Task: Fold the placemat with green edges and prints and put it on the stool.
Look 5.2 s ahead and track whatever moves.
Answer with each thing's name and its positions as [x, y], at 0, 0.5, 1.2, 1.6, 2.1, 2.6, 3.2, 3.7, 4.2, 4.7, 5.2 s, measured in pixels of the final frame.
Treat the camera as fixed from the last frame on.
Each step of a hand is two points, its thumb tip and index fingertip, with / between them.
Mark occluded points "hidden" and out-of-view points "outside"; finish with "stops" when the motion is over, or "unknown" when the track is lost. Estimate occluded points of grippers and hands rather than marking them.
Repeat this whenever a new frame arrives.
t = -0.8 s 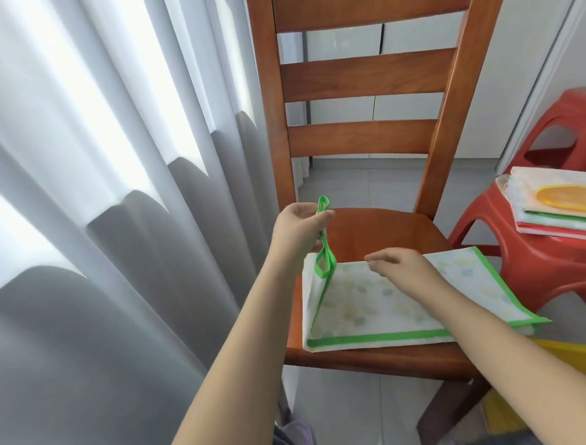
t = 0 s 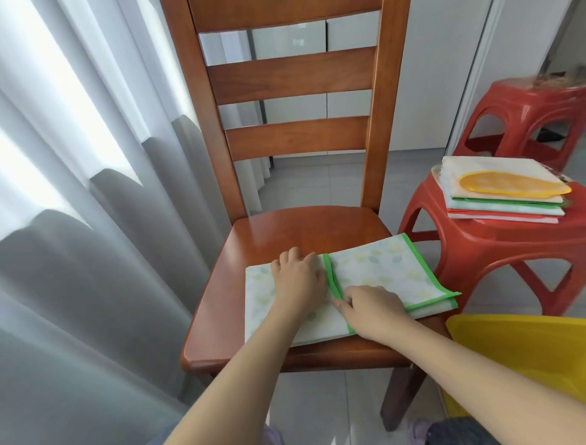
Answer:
leaf-print placemat with green edges: [348, 286] [346, 288] [318, 283] [312, 284] [321, 282] [320, 278] [315, 270] [335, 304] [348, 314] [340, 314] [330, 306]
left hand: [319, 264]/[313, 254] [312, 281]/[300, 254] [301, 287]/[292, 257] [307, 292]/[289, 261] [292, 270]/[290, 276] [277, 256]/[276, 262] [256, 239]/[272, 252] [294, 270]/[288, 275] [328, 293]/[311, 263] [337, 303]/[311, 268] [299, 317]/[306, 295]
right hand: [332, 293]/[352, 309] [326, 292]/[345, 298] [328, 260]/[337, 267] [323, 276]/[314, 253] [344, 261]/[349, 249] [346, 250]/[348, 258] [348, 230]/[344, 238] [342, 259]/[342, 258] [347, 271]/[338, 265] [352, 301]/[349, 264] [351, 291]/[357, 260]

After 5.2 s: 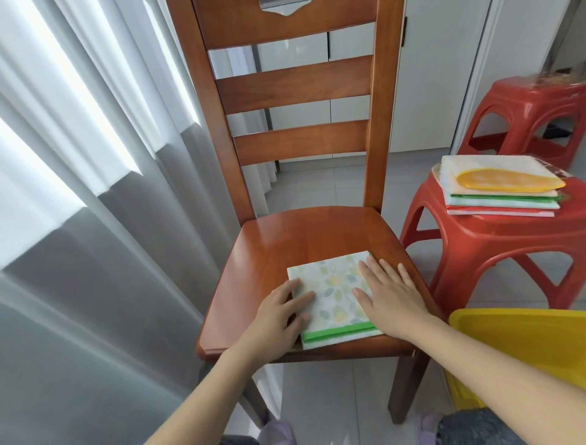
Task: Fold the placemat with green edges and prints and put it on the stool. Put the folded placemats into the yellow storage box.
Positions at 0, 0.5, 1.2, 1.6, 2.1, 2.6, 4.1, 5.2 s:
leaf-print placemat with green edges: [336, 298] [341, 281] [341, 281] [351, 277] [453, 200] [503, 149] [571, 299] [512, 385]
stack of folded placemats: [500, 184] [500, 184] [500, 184] [500, 184] [500, 184] [500, 184] [584, 357] [538, 435]
left hand: [307, 308]/[313, 288] [310, 295]/[309, 297] [306, 292]/[309, 289] [327, 269]/[313, 268] [420, 185]/[398, 164] [479, 144]/[458, 136] [529, 304]/[512, 280] [518, 420]/[472, 364]
right hand: [355, 283]/[361, 255] [358, 272]/[371, 247] [359, 273]/[373, 249] [379, 268]/[389, 249] [491, 209]/[498, 187] [536, 146]/[549, 135] outside [539, 421]/[545, 377]

